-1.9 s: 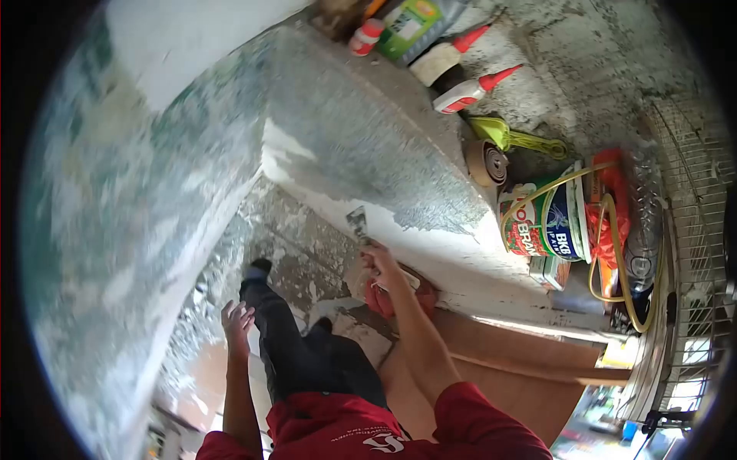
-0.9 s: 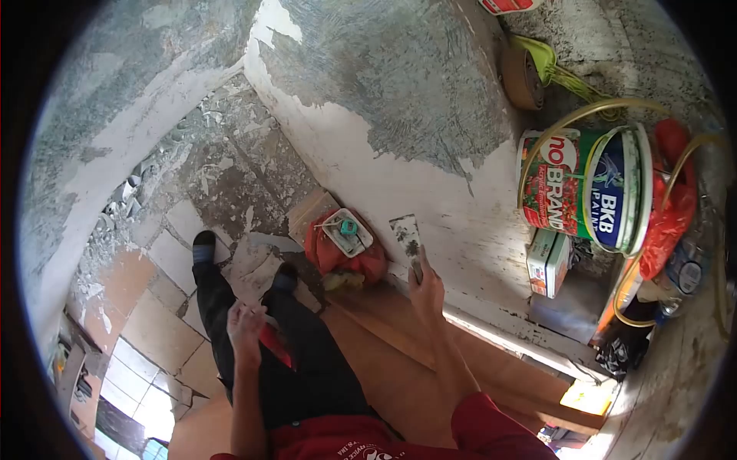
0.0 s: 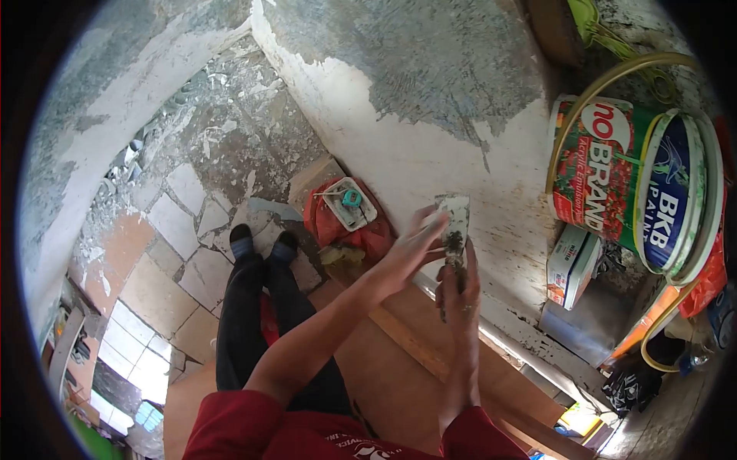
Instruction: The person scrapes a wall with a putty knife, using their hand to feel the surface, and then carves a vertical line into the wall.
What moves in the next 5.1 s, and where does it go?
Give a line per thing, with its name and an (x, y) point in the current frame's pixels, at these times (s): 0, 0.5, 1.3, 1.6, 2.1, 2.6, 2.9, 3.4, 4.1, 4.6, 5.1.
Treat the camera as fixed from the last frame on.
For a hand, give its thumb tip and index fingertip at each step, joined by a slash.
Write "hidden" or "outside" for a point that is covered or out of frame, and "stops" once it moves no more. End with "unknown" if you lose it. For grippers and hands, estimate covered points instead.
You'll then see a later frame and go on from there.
metal putty knife with dark handle: (455, 244) (495, 229) (519, 252) (484, 239) (513, 282) (535, 268) (546, 259) (499, 196) (483, 225) (493, 206) (529, 271)
left hand: (439, 212)/(442, 211) (484, 174)/(501, 197) (476, 215)/(497, 220) (457, 225)/(452, 213) (468, 254)/(454, 240) (447, 254)/(436, 240) unknown
right hand: (447, 270)/(465, 239) (500, 253)/(501, 217) (536, 341)/(530, 335) (477, 281)/(487, 288) (511, 241)/(509, 260) (541, 295)/(536, 311) (516, 232)/(516, 253) (536, 246)/(550, 235) (481, 311)/(484, 305) (483, 248)/(488, 263) (507, 307)/(507, 302)

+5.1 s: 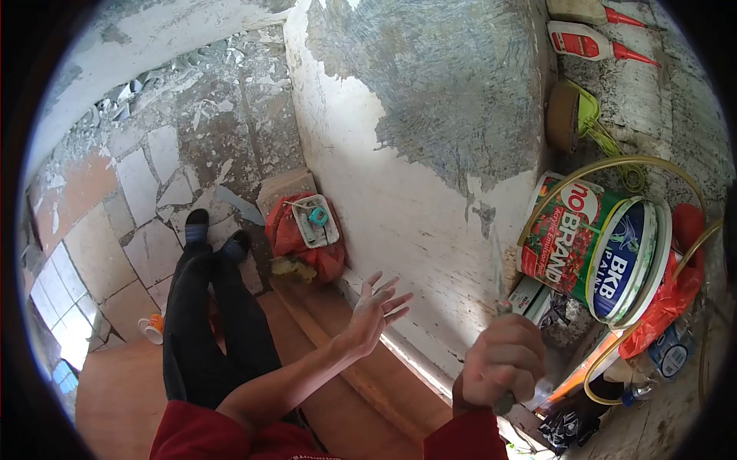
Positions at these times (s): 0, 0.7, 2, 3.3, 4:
metal putty knife with dark handle: (502, 301) (507, 281) (458, 243) (485, 251) (469, 230)
right hand: (482, 327)/(477, 327) (503, 300)/(489, 314) (528, 328)/(521, 340) (481, 320)/(480, 306) (436, 256)/(448, 250)

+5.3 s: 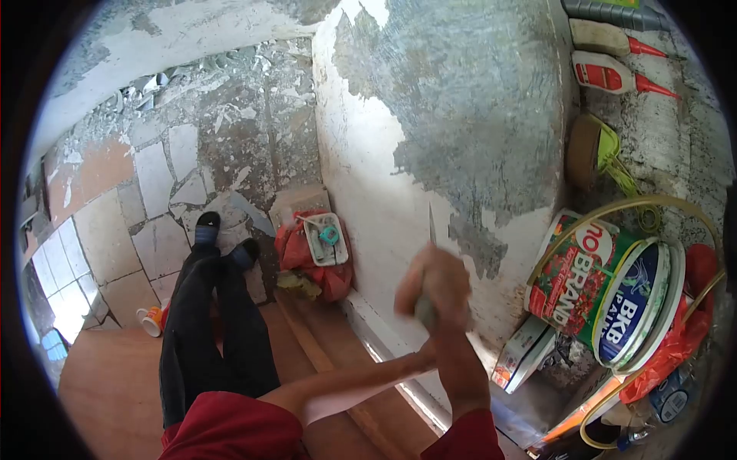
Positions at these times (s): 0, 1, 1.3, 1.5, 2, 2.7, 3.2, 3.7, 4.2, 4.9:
metal putty knife with dark handle: (432, 242) (443, 248) (450, 238) (433, 231) (389, 276) (252, 229) (231, 195) (185, 140) (304, 110) (470, 177)
left hand: (466, 338)/(466, 307) (465, 339)/(466, 306) (465, 338)/(467, 306) (469, 334)/(468, 303) (338, 349)/(352, 330) (423, 40)/(460, 40) (551, 78)/(590, 102) (537, 69)/(582, 112) (538, 67)/(584, 114) (536, 53)/(561, 97)
right hand: (414, 274)/(426, 293) (419, 260)/(425, 283) (414, 257)/(420, 269) (410, 256)/(420, 265) (374, 252)/(380, 253) (253, 214)/(253, 233) (255, 181)/(231, 201) (187, 189)/(186, 181) (277, 87)/(297, 111) (459, 154)/(467, 186)

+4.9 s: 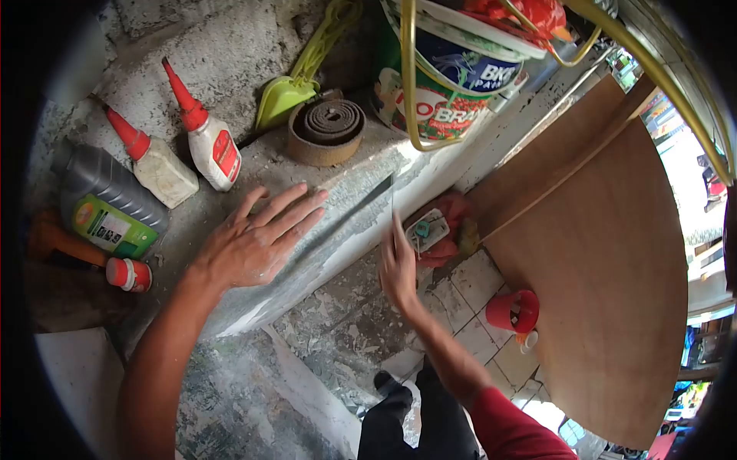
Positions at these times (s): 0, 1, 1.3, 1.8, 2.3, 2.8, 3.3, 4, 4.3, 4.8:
metal putty knife with dark handle: (393, 216) (410, 218) (411, 218) (410, 207) (404, 204) (424, 189) (417, 199) (399, 211) (412, 201) (411, 201)
left hand: (284, 246)/(314, 211) (309, 224)/(346, 202) (342, 207)/(373, 191) (347, 207)/(379, 196) (348, 205)/(383, 191) (347, 208)/(379, 195) (347, 207)/(382, 194) (345, 205)/(368, 199) stops
right hand: (386, 236)/(398, 212) (402, 223)/(419, 202) (405, 230)/(417, 211) (397, 225)/(402, 211) (393, 228)/(398, 212) (416, 201)/(421, 186) (412, 210)/(416, 194) (393, 227)/(400, 203) (408, 211)/(414, 193) (409, 211)/(412, 193)

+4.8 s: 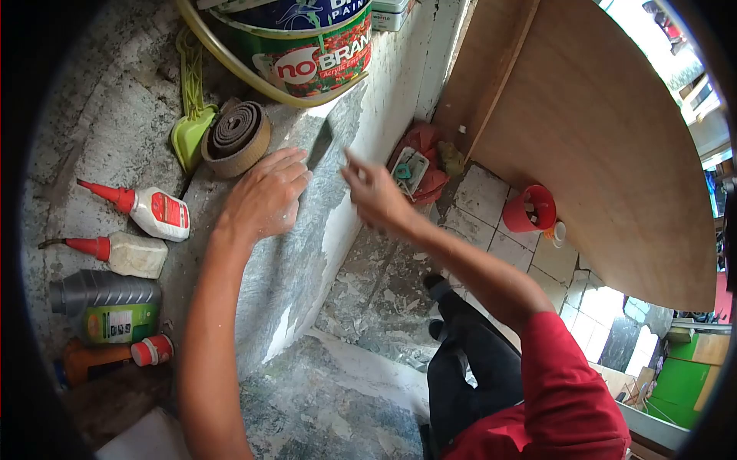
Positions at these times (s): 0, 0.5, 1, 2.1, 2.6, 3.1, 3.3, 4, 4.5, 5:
metal putty knife with dark handle: (347, 154) (333, 150) (333, 140) (341, 138) (342, 152) (353, 136) (356, 121) (371, 162) (442, 351) (360, 158)
left hand: (285, 193)/(305, 174) (287, 198)/(286, 200) (284, 197)/(285, 200) (288, 196)/(285, 200) (285, 195)/(302, 179) (284, 196)/(303, 178) (284, 197)/(305, 179) (279, 200)/(301, 173) (279, 200)/(305, 167) (279, 198)/(305, 162)
right hand: (347, 165)/(346, 147) (333, 184)/(339, 157) (329, 182)/(330, 155) (339, 168)/(339, 147) (337, 176)/(337, 150) (353, 158)/(352, 137) (346, 143)/(349, 123) (371, 174)/(372, 156) (438, 355)/(442, 359) (362, 184)/(363, 154)

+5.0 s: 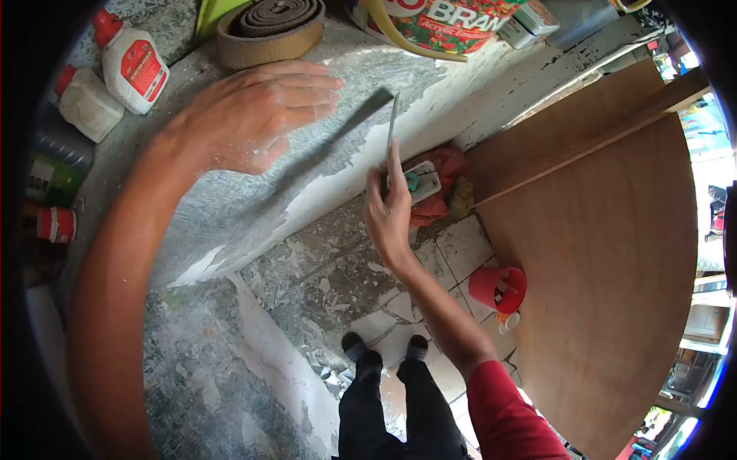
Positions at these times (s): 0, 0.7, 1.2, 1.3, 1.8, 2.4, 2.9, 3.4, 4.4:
metal putty knife with dark handle: (390, 144) (389, 121) (405, 120) (425, 105) (429, 106) (436, 104) (426, 102) (403, 216) (417, 86)
left hand: (271, 128)/(331, 105) (271, 121)/(341, 103) (275, 121)/(345, 103) (274, 122)/(346, 106) (274, 120)/(348, 102) (277, 123)/(350, 105) (342, 94)/(391, 86) (391, 140)/(414, 104) (423, 86)/(404, 86)
right hand: (374, 173)/(397, 141) (382, 134)/(398, 113) (401, 131)/(413, 111) (401, 127)/(415, 110) (413, 119)/(424, 108) (418, 121)/(432, 103) (416, 120)/(430, 97) (405, 234)/(408, 209) (471, 80)/(482, 54)

